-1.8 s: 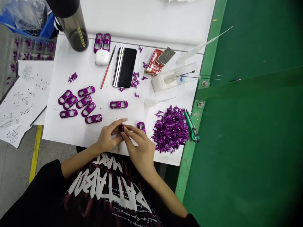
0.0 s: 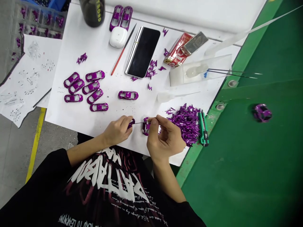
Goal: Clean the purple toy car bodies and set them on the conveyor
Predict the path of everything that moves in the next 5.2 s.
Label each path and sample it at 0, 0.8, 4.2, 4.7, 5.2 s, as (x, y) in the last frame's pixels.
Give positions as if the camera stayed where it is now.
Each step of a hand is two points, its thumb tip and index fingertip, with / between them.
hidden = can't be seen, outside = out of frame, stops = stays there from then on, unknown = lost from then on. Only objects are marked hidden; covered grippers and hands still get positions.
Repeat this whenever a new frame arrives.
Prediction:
purple toy car body: (130, 124) (124, 131) hidden hidden hidden
thin applicator stick: (142, 122) (217, 58) hidden hidden hidden
marked white paper sheets: (27, 76) (27, 76) (26, 77) (16, 104) (46, 176)
left hand: (130, 126)/(134, 119) (124, 135)/(130, 123) (51, 93)/(49, 96) (19, 120)/(22, 122) (54, 124)/(59, 123)
right hand: (153, 121)/(155, 116) (238, 101)/(218, 93) unknown

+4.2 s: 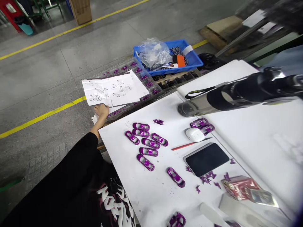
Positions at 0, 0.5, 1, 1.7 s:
marked white paper sheets: (114, 90) (87, 95) (45, 159) (45, 159)
clear plastic compartment tray: (130, 79) (130, 79) (130, 79) (107, 97)
bunch of small purple parts: hidden (129, 91) (129, 91) (108, 98)
left hand: (107, 105)/(103, 104) (76, 103)/(74, 105) (88, 125)/(90, 126) (84, 113)/(84, 113)

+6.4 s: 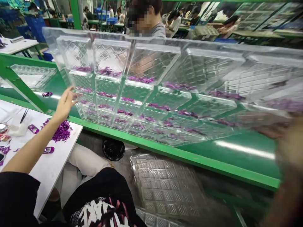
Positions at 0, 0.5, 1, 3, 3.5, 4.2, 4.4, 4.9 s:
clear plastic compartment tray: (161, 91) (165, 89) (139, 105) hidden outside hidden hidden hidden
bunch of small purple parts: (147, 107) (136, 123) (132, 124) (137, 119) (137, 119) (149, 122) (152, 123) (154, 127)
left hand: (68, 89)/(72, 85) (87, 103)/(88, 103) (93, 106)/(93, 107) (128, 172)/(129, 168) (128, 165)/(128, 165) (149, 127)/(146, 110) (140, 115)/(140, 106) (157, 104)/(153, 98)

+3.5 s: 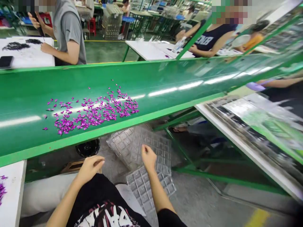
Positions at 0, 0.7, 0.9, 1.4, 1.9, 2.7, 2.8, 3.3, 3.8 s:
bunch of small purple parts: (92, 113) (101, 109) (104, 108) (107, 111) (112, 109) (105, 99) (105, 99) (108, 100) (109, 98)
left hand: (101, 161)/(101, 160) (103, 114)/(94, 99) (90, 107)/(86, 97) (101, 89)/(96, 85) (112, 108)/(111, 100) (107, 106)/(100, 93) (108, 111)/(100, 94) (120, 116)/(113, 97) (104, 93)/(105, 92)
right hand: (142, 141)/(145, 141) (102, 102)/(105, 98) (110, 80)/(112, 77) (108, 92)/(105, 92) (112, 99)/(109, 97) (103, 103)/(108, 93) (104, 96)/(106, 90) (123, 107)/(124, 98) (105, 107)/(114, 94)

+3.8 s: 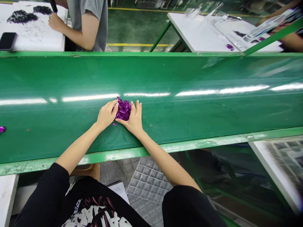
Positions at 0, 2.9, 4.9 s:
bunch of small purple parts: (123, 110) outside hidden

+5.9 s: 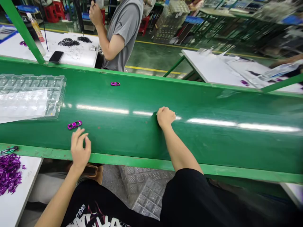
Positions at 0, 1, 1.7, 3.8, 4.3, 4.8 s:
few small purple parts: (163, 116) (125, 137) (126, 139) hidden hidden hidden
left hand: (88, 135)/(90, 134) (127, 132)/(131, 128) (130, 133)/(133, 131) unknown
right hand: (158, 104)/(161, 107) (155, 120)/(159, 119) (156, 118)/(160, 121) unknown

